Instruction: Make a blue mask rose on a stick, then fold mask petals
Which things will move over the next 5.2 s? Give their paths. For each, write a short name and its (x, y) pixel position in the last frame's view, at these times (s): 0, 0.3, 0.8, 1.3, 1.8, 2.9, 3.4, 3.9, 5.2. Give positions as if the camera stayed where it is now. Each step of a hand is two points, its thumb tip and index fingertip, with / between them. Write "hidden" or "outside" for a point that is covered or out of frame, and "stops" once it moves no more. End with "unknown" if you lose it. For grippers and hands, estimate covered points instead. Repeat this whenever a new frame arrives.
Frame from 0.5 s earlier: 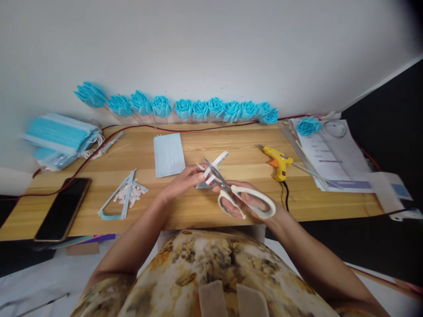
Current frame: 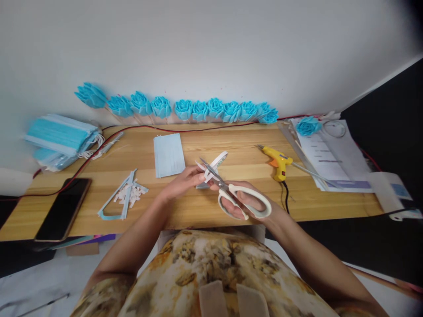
white-handled scissors: (231, 190) (235, 188) (228, 195) (263, 148) (238, 150) (232, 189) (230, 187) (231, 187) (233, 189)
thin white tape roll: (216, 163) (218, 161) (217, 161) (216, 159) (219, 162) (209, 154) (215, 157) (215, 156) (218, 159)
left hand: (209, 175)/(213, 182) (206, 173)/(214, 179) (209, 168)/(210, 179) (205, 166)/(205, 183) (208, 168)/(211, 176) (200, 159)/(207, 170) (205, 168)/(208, 176) (205, 169)/(210, 175) (207, 169)/(205, 178)
right hand: (239, 194)/(211, 192) (246, 190)/(216, 193) (230, 202)/(206, 196) (249, 155)/(253, 143) (222, 160)/(228, 143) (240, 196)/(217, 194) (238, 194)/(214, 192) stops

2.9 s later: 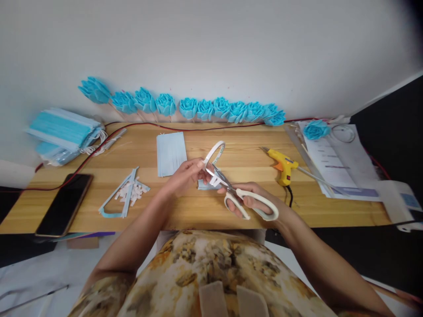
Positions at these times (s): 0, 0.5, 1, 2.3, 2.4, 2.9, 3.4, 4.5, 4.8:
white-handled scissors: (236, 193) (236, 191) (237, 191) (241, 194) (239, 193) (227, 213) (242, 203) stops
thin white tape roll: (213, 156) (220, 159) (220, 158) (222, 160) (223, 161) (217, 158) (215, 162) (219, 162) (219, 163)
left hand: (204, 161)/(211, 172) (210, 170)/(212, 178) (210, 171)/(213, 177) (211, 171)/(208, 180) (211, 170)/(207, 180) (209, 163)/(208, 176) (204, 162)/(208, 180) (209, 173)/(213, 183) (208, 173)/(214, 182)
right hand: (245, 201)/(220, 197) (243, 199)/(217, 195) (242, 197)/(217, 193) (241, 199)/(216, 194) (240, 199)/(215, 195) (218, 235)/(204, 209) (242, 211)/(221, 199) (245, 204)/(218, 199) (246, 202)/(219, 199)

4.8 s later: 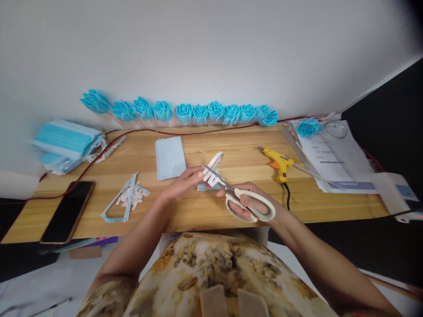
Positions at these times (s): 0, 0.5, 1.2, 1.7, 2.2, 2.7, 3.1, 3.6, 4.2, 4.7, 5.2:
white-handled scissors: (235, 195) (239, 194) (222, 209) (255, 182) (237, 180) stops
thin white tape roll: (214, 163) (218, 161) (218, 166) (199, 149) (206, 157) (219, 171) (222, 178) (220, 183) (246, 162) stops
yellow hot glue gun: (280, 162) (280, 162) (280, 162) (280, 162) (280, 162) (280, 162) (280, 162) (280, 162) (280, 162) (282, 161) (296, 165)
left hand: (204, 173)/(211, 182) (206, 173)/(208, 181) (212, 171)/(207, 184) (195, 154)/(198, 168) (195, 157)/(201, 176) (207, 170)/(211, 180) (211, 179)/(210, 181) (210, 183)/(214, 184) (201, 164)/(203, 157) (198, 167)/(201, 169) (196, 166)/(198, 168)
right hand: (240, 199)/(216, 198) (244, 198)/(220, 199) (219, 213)/(208, 205) (263, 184)/(248, 180) (249, 166)/(246, 168) (226, 172)/(216, 171) (228, 183)/(217, 180) (231, 192)/(220, 189) (268, 170)/(262, 163) (272, 177)/(275, 166) (286, 179)/(291, 170)

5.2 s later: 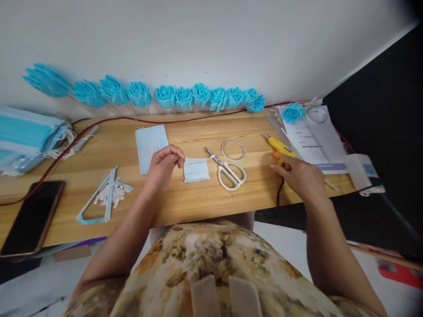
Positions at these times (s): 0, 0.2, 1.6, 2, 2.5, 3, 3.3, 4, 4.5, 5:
white-handled scissors: (226, 169) (226, 169) (226, 169) (226, 169) (223, 169) (244, 156) (264, 151) (233, 174) (233, 174) (230, 168)
thin white tape roll: (233, 149) (233, 149) (233, 149) (233, 149) (233, 149) (233, 149) (235, 151) (250, 148) (242, 144) (240, 143)
small folded pale blue mask piece: (196, 170) (196, 170) (196, 170) (188, 181) (193, 180) stops
right hand: (272, 164)/(276, 155) (262, 157)/(260, 150) (205, 164)/(205, 165) (189, 175)/(183, 172) (233, 178)/(232, 166) (246, 167)/(249, 153) (266, 164)/(275, 148) (248, 167)/(247, 158) (242, 151)/(240, 147) (233, 175)/(231, 162)

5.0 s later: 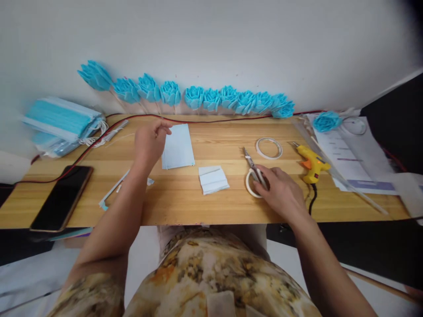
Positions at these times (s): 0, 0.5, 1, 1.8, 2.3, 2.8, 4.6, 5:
stack of pale blue mask sheets: (178, 147) (178, 145) (202, 145) (203, 139) (193, 135) (202, 140) (195, 151) (207, 149)
single pale blue mask sheet: hidden hidden hidden hidden (236, 122) (208, 150) (243, 147) (209, 150)
left hand: (162, 131)/(172, 130) (168, 144)/(165, 145) (196, 139)/(187, 135) (192, 136)/(188, 140) (188, 131)/(189, 128) (196, 136)/(199, 132) (195, 139)/(196, 128) unknown
right hand: (256, 181)/(255, 168) (217, 157)/(212, 147) (212, 148)/(208, 139) (217, 141)/(214, 139) (241, 126)/(238, 125) (217, 143)/(218, 144) (241, 137)/(234, 145) (219, 142)/(219, 145)

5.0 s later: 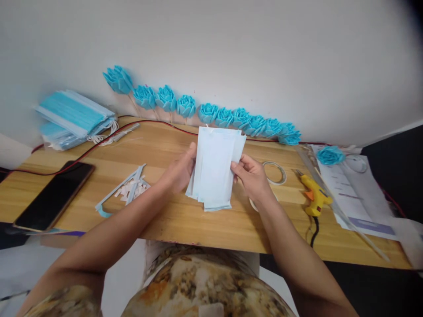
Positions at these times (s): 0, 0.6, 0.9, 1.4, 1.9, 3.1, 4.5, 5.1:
stack of pale blue mask sheets: (215, 166) (215, 164) (208, 166) (203, 160) (201, 156) (195, 144) (201, 154) (205, 153)
single pale blue mask sheet: (217, 167) (221, 165) (228, 156) (264, 160) (245, 166) hidden hidden hidden
right hand: (229, 162)/(228, 164) (231, 160)/(229, 159) (240, 155)/(238, 155) (263, 155)/(261, 157) (243, 152)/(238, 148) (226, 160)/(226, 160) (213, 158)/(215, 143) (218, 152)/(230, 130)

